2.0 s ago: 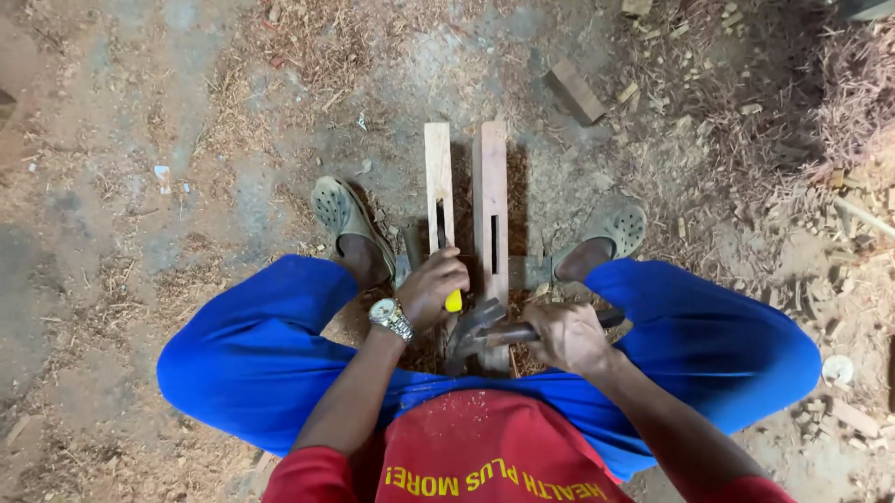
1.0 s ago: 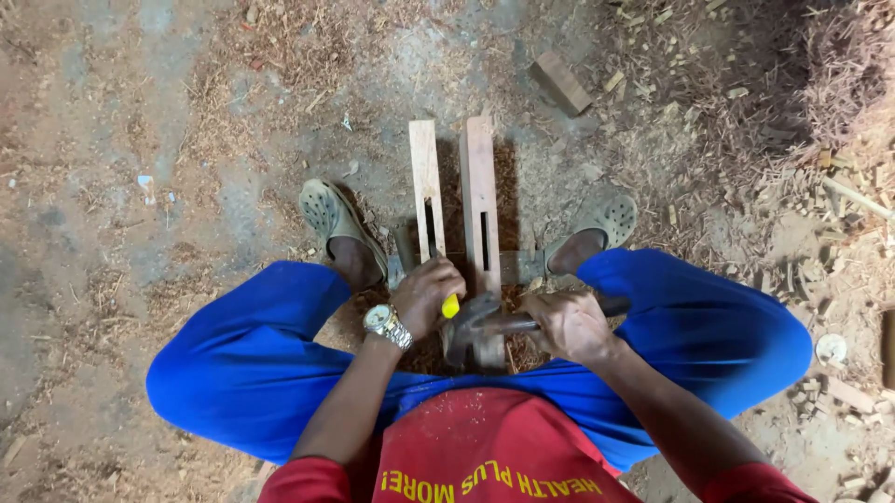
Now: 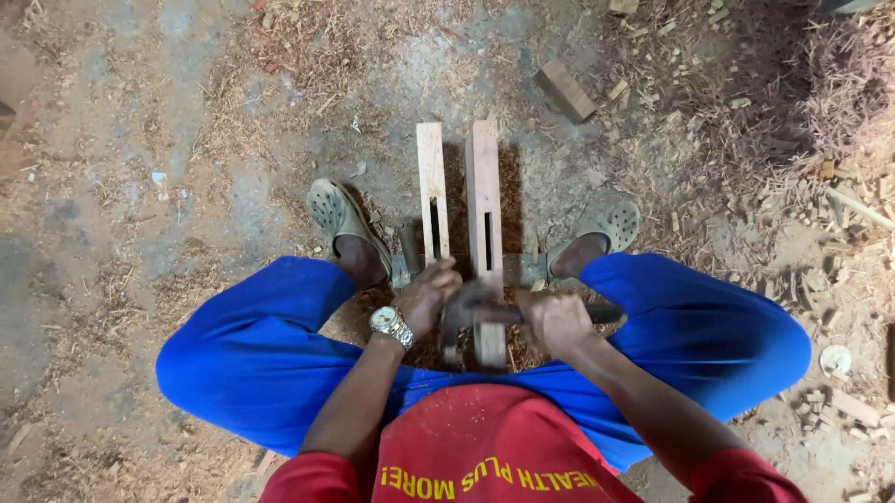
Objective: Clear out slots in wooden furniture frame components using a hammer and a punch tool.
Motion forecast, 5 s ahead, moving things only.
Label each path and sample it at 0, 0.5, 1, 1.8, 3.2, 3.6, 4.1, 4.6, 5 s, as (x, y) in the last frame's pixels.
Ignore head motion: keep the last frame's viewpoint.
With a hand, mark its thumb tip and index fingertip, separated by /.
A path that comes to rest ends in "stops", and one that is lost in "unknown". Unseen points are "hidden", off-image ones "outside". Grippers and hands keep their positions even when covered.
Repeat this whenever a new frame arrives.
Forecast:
claw hammer: (503, 314) (504, 321) (509, 329) (538, 274) (534, 299) (528, 310) (515, 322) (520, 322) (530, 318)
yellow-handled chisel: (443, 289) (443, 283) (448, 283) (364, 188) (452, 268) (452, 303) (443, 286) (448, 261) (447, 275)
left hand: (442, 300)/(459, 293) (436, 304)/(460, 286) (438, 294)/(458, 287) (399, 190)/(397, 180) (461, 309)/(483, 289) (456, 333)/(474, 313) (441, 299)/(457, 295) (448, 279)/(466, 266) (445, 306)/(467, 297)
right hand: (527, 328)/(527, 316) (530, 319)/(529, 315) (531, 328)/(532, 313) (545, 291)/(558, 288) (539, 298)/(547, 291) (539, 309)/(545, 298) (523, 324)/(538, 311) (528, 326)/(541, 314) (535, 319)/(541, 310)

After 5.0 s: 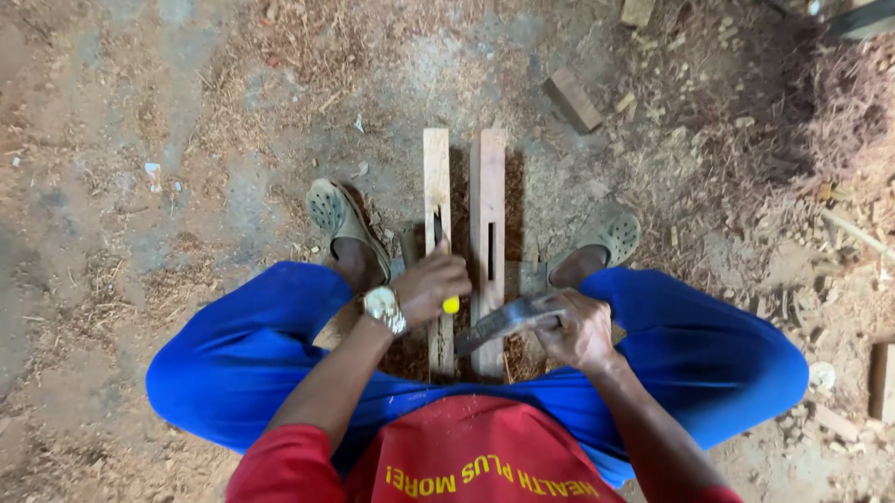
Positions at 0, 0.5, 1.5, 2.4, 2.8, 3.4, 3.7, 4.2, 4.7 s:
claw hammer: (529, 317) (537, 304) (547, 285) (485, 237) (479, 240) (517, 214) (516, 237) (516, 255) (531, 254)
yellow-handled chisel: (446, 274) (442, 156) (449, 220) hidden hidden (439, 199) (437, 143) (435, 160) (446, 184)
left hand: (443, 306)/(465, 297) (460, 179)/(461, 165) (468, 206)/(468, 201) (472, 211)/(466, 197) (467, 215)/(469, 189) (471, 196)/(468, 186) (455, 139)/(452, 135) (460, 169)/(462, 163) (471, 168)/(470, 165)
right hand: (533, 319)/(540, 309) (550, 318)/(559, 321) (540, 300)/(563, 293) (491, 266)/(508, 246) (490, 269)/(509, 254) (503, 254)/(534, 235) (502, 273)/(537, 258) (502, 286)/(526, 277) (510, 286)/(533, 281)

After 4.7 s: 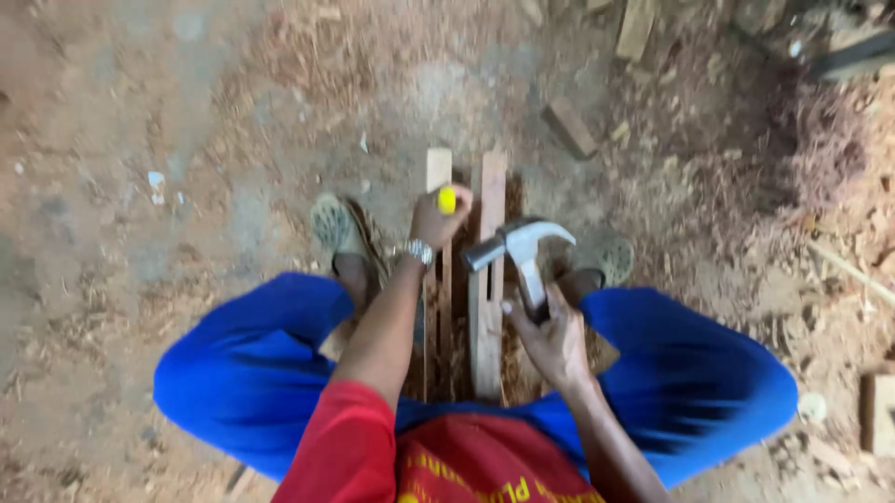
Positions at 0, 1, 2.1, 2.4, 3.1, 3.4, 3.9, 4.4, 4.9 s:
claw hammer: (529, 271) (564, 264) (584, 265) (565, 271) (545, 264) (569, 278) (549, 268) (519, 296) (515, 324)
yellow-handled chisel: (446, 204) (544, 244) (570, 241) (545, 248) (432, 236) (428, 228) (442, 254) (441, 322) (447, 320)
left hand: (470, 189)/(469, 186) (461, 269)/(439, 270) (323, 201)/(325, 200) (446, 287)/(448, 289) (458, 225)/(456, 214) (459, 222)/(447, 233) (471, 252)/(452, 259) (450, 346)/(460, 320) (445, 335)/(461, 315)
right hand: (508, 302)/(530, 298) (534, 289)/(546, 275) (553, 285)/(561, 277) (534, 290)/(546, 281) (511, 291)/(520, 267) (532, 298)/(543, 279) (514, 300)/(526, 280) (510, 317)/(528, 307) (509, 337)/(526, 325)

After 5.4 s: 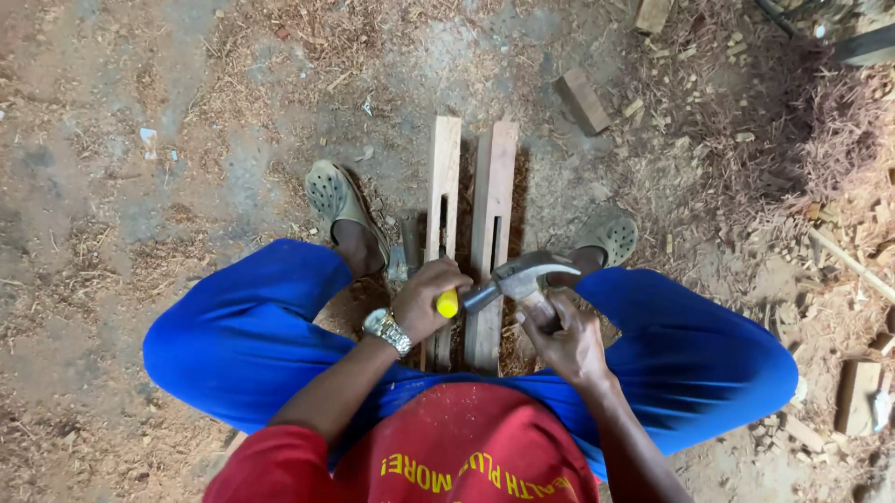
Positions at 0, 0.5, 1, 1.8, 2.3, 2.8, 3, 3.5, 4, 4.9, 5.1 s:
claw hammer: (531, 296) (542, 296) (550, 305) (514, 350) (500, 383) (496, 383) (501, 395) (501, 318) (496, 347) (494, 368) (495, 371)
yellow-handled chisel: (447, 295) (446, 305) (455, 271) (450, 296) (453, 292) (453, 291) (453, 293) (450, 285) (453, 291) (448, 273) (448, 258)
left hand: (457, 308)/(468, 287) (447, 321)/(462, 313) (449, 303)/(466, 296) (446, 315)/(460, 306) (450, 310)/(465, 302) (448, 311)/(465, 299) (452, 314)/(464, 302) (451, 311)/(467, 297) (453, 304)/(468, 294) (444, 290)/(460, 286) (443, 279)/(459, 281)
right hand: (521, 317)/(542, 311) (528, 309)/(546, 300) (537, 310)/(557, 304) (520, 354)/(528, 339) (498, 360)/(524, 353) (497, 361)/(519, 347) (491, 363)/(521, 353) (524, 326)/(529, 315) (516, 353)/(512, 332) (512, 364)/(519, 352) (514, 371)/(520, 356)

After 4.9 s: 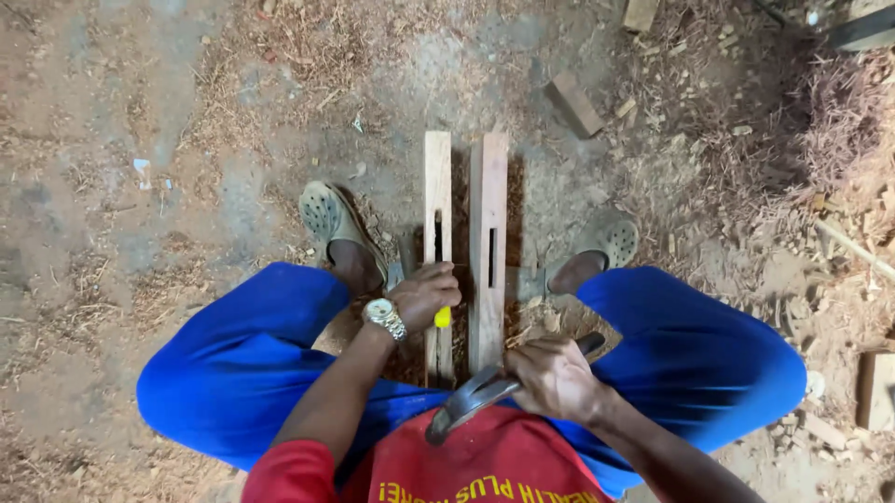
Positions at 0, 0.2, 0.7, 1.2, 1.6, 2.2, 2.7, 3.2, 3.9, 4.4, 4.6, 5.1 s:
claw hammer: (492, 390) (493, 393) (495, 389) (496, 384) (499, 380) (499, 396) (512, 337) (513, 343) (560, 292) (588, 291) (588, 288) (575, 288)
yellow-handled chisel: (442, 291) (441, 275) (449, 293) (447, 300) (448, 287) (454, 320) (449, 312) (446, 307) (395, 193) (423, 215) (436, 233) (433, 178)
left hand: (439, 308)/(455, 303) (438, 297)/(453, 298) (451, 313)/(469, 308) (452, 315)/(463, 312) (449, 324)/(463, 324) (446, 343)/(470, 324) (445, 320)/(466, 309) (436, 314)/(461, 308) (427, 174)/(410, 174) (461, 200)/(444, 214) (467, 217)/(445, 229) (464, 167)/(458, 175)
right hand: (511, 385)/(516, 372) (513, 392)/(518, 376) (512, 382)/(520, 364) (510, 382)/(520, 369) (512, 380)/(520, 365) (517, 393)/(522, 375) (534, 352)/(538, 340) (526, 349)/(534, 335) (536, 315)/(556, 304) (554, 310)/(565, 309) (553, 308)/(566, 309) (546, 317)/(560, 314)

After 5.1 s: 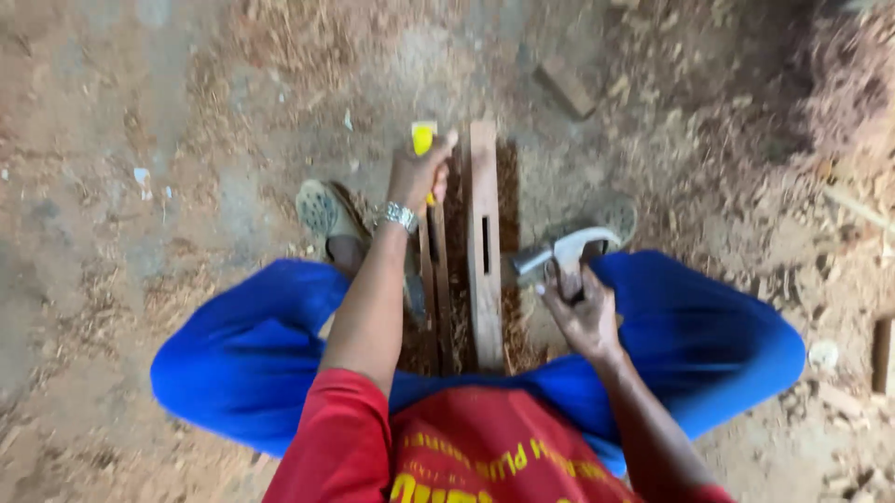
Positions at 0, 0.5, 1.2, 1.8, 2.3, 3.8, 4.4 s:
claw hammer: (569, 265) (564, 265) (510, 305) (544, 280) (482, 257) (479, 244) (492, 260)
yellow-handled chisel: (425, 165) (366, 190) (422, 213) (430, 213) (435, 227) (433, 211) (430, 238)
left hand: (455, 153)/(450, 161) (394, 182)/(373, 167) (443, 220)/(437, 192) (449, 222)/(442, 203) (450, 229)/(443, 209) (446, 226)/(441, 207) (442, 254)/(445, 241)
right hand: (542, 295)/(556, 292) (543, 297)/(560, 272) (514, 334)/(522, 301) (531, 322)/(558, 299) (493, 287)/(507, 260) (486, 281)/(505, 255) (497, 297)/(513, 277)

